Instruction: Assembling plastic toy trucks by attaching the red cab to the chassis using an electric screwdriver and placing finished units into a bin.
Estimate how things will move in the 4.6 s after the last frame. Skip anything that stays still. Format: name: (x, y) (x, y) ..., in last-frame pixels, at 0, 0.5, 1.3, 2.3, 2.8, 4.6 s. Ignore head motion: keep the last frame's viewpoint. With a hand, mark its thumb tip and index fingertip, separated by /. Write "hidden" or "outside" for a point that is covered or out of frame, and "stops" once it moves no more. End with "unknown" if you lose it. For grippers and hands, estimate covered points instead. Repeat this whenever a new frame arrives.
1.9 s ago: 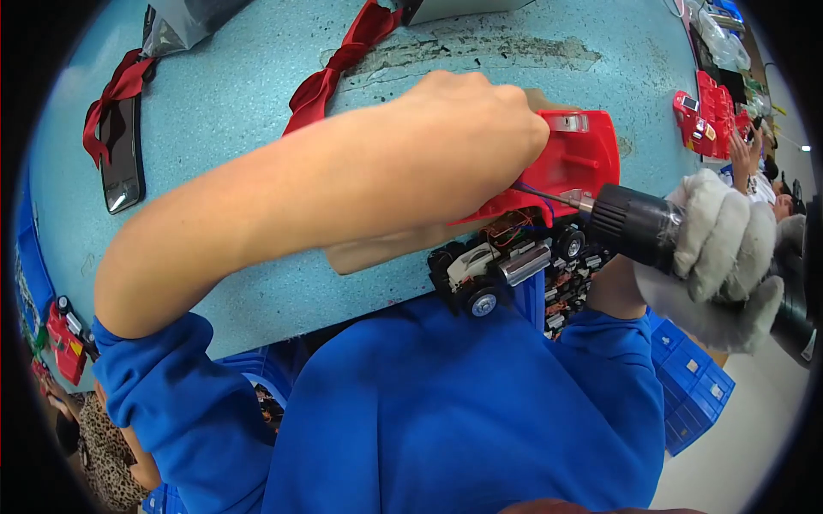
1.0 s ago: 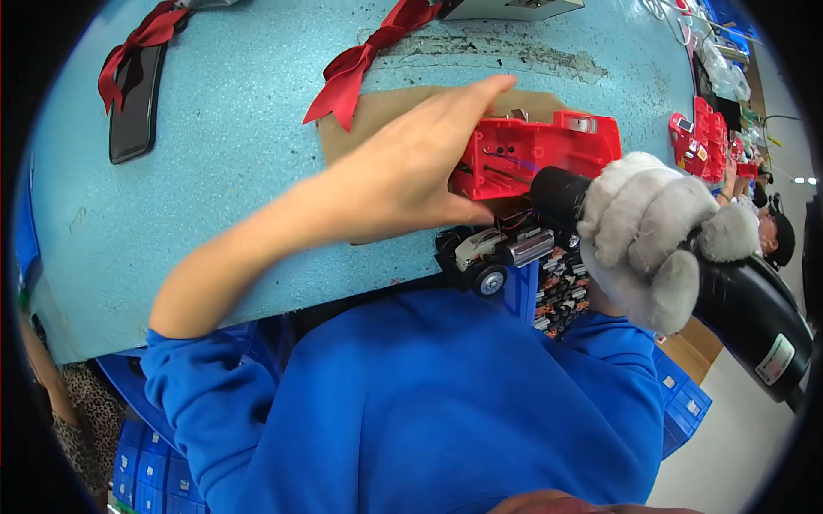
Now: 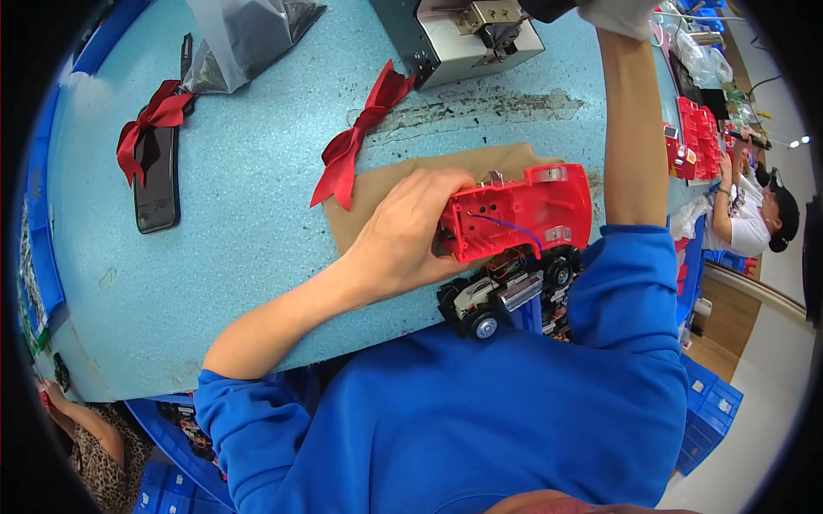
black electric screwdriver: (556, 6) (696, 158) (634, 226) (580, 214) (589, 199) (589, 199)
red toy truck cab: (511, 216) (506, 218) (486, 221) (521, 263) (255, 374) (46, 291)
black wheeled truck chassis: (508, 288) (508, 288) (508, 288) (508, 288) (321, 325) (72, 279)

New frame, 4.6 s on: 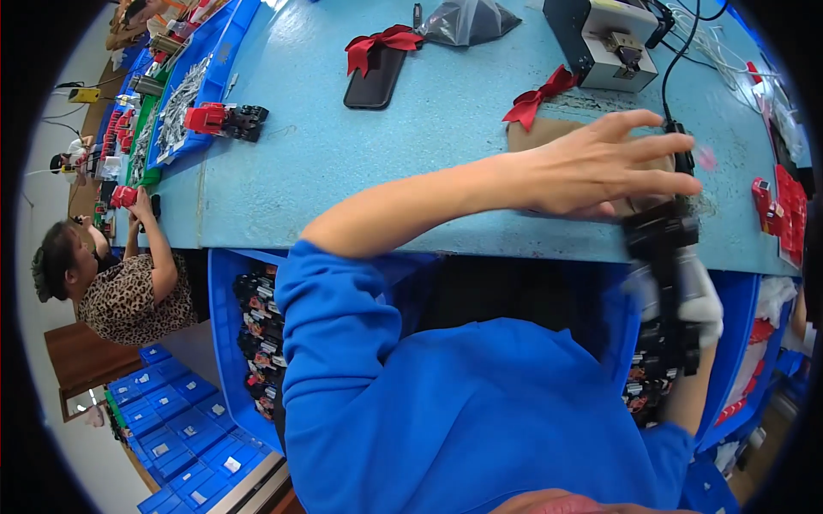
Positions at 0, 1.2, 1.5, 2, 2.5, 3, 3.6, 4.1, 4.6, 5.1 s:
black electric screwdriver: (680, 161) (680, 161) (680, 161) (680, 161) (694, 169) (743, 82) (676, 31) (641, 24) (737, 99) (688, 139)
red toy truck cab: (765, 206) (772, 214) (715, 113) (638, 139) (645, 168) (645, 170) (649, 170) (652, 174) (651, 167) (651, 158)
black wheeled truck chassis: (666, 283) (609, 236) stops
left hand: (621, 209)/(682, 190) (553, 140)/(566, 132) (590, 151)/(598, 138) (611, 114)/(632, 100) (602, 161)/(608, 159) (596, 166)/(600, 159) (598, 169)/(602, 164) (598, 171)/(602, 166) (599, 164)/(605, 157) (609, 168)/(603, 153)
right hand: (687, 310)/(655, 244) (757, 204)/(763, 191) (741, 145)/(748, 115) (663, 210)/(688, 146) (677, 158)/(692, 141) unknown

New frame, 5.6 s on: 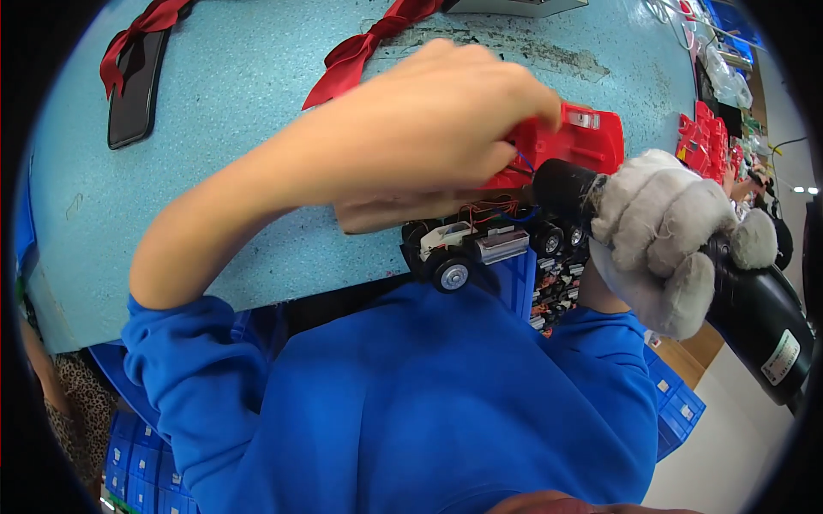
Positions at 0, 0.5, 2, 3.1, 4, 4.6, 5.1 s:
black electric screwdriver: (682, 247) (755, 95) (743, 197) (712, 211) (591, 141) stops
red toy truck cab: (559, 144) (545, 154) (551, 155) (519, 158) (507, 261) (142, 250) hidden
black wheeled truck chassis: (495, 240) (495, 240) (495, 240) (495, 240) (495, 240) (235, 248) (47, 232)
left hand: (491, 165)/(522, 119) (457, 186)/(493, 105) (470, 179)/(498, 111) (464, 179)/(484, 111) (460, 218)/(488, 164) (195, 275)/(206, 247) (74, 198)/(81, 137)

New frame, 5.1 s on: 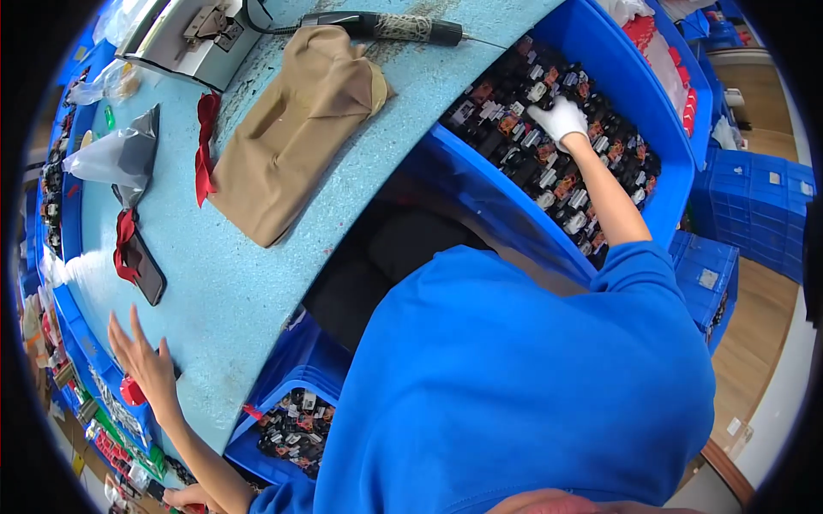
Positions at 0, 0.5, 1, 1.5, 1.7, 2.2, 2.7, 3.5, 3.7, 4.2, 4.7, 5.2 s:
black electric screwdriver: (386, 27) (386, 27) (386, 27) (386, 27) (386, 27) (386, 27) (386, 27) (386, 27) (386, 27) outside (155, 22) outside
red toy truck cab: hidden hidden hidden hidden hidden outside outside (297, 88) (327, 73) stops
black wheeled truck chassis: hidden (559, 123) (529, 139) (373, 127) (355, 162) stops
left hand: (150, 346)/(131, 309) (243, 239)/(241, 186) (433, 93)/(452, 57) (202, 107)/(204, 88) (197, 150)/(198, 132) (262, 199)/(263, 189) (255, 163)/(255, 148) (241, 126)/(238, 108) (290, 126)/(292, 115) (288, 129)/(286, 119) (292, 133)/(292, 119) (289, 121)/(291, 108)
right hand: (532, 112)/(556, 106) (551, 116)/(566, 120) (556, 111)/(556, 69) (374, 213)/(386, 139) (420, 122)/(410, 113) outside outside (335, 104)/(285, 23) (367, 42)/outside unknown

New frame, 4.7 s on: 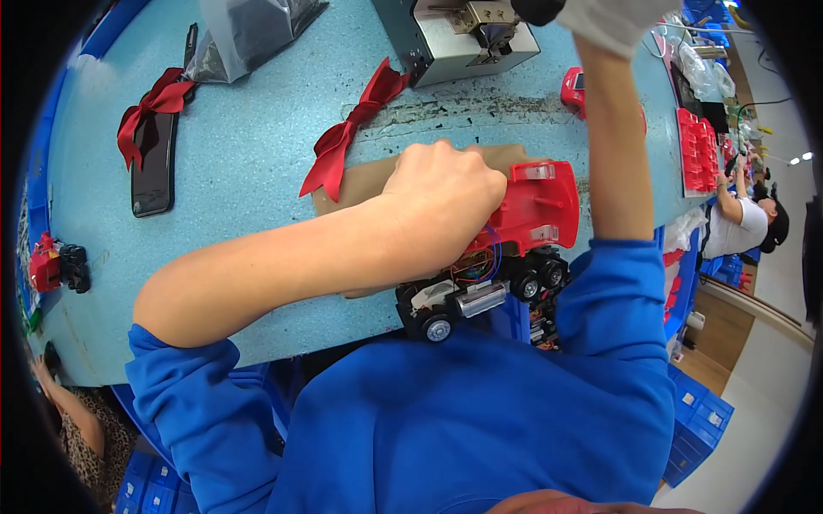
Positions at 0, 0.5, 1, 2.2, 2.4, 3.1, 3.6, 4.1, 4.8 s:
black electric screwdriver: (559, 8) (701, 267) (626, 259) (670, 105) (651, 33) (694, 154) (642, 217) (624, 219) (576, 177)
red toy truck cab: (527, 208) (519, 218) (510, 216) (495, 217) (504, 220) (499, 226) (481, 235) (471, 230) (513, 238)
left hand: (451, 215)/(459, 200) (459, 202)/(468, 191) (462, 203)/(465, 194) (462, 244)/(458, 181) (462, 244)/(460, 182) (463, 239)/(463, 178) (463, 242)/(463, 181) (463, 235)/(459, 175) (460, 230)/(451, 159)

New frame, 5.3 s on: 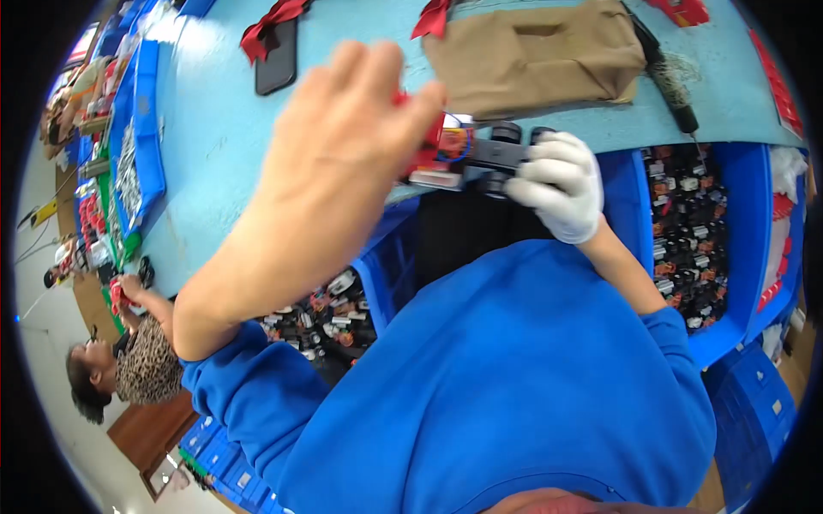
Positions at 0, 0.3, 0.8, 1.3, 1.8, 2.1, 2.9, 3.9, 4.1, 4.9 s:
red toy truck cab: (418, 135) (249, 139) (152, 156) stops
black wheeled truck chassis: (476, 157) (315, 157) (181, 146) stops
red toy truck cab: (679, 10) (679, 10) outside outside (574, 22) (580, 24) (580, 24) (599, 29) (601, 25) (604, 44)
black wheeled truck chassis: hidden hidden hidden hidden hidden (688, 210) (643, 187) (573, 134) stops
left hand: (369, 152)/(426, 93) (272, 160)/(281, 127) (457, 95)/(455, 70) (597, 47)/outside (543, 47)/outside (598, 89)/(641, 41) (540, 52)/(544, 54) (579, 32)/(579, 13) (580, 36)/(577, 14) (544, 34)/(546, 34)
right hand: (517, 191)/(514, 190) (505, 117)/(487, 103) (702, 14)/(692, 3) (751, 160)/(760, 152) (658, 143)/(664, 145) (710, 194)/(709, 196) (719, 166)/(701, 160) unknown

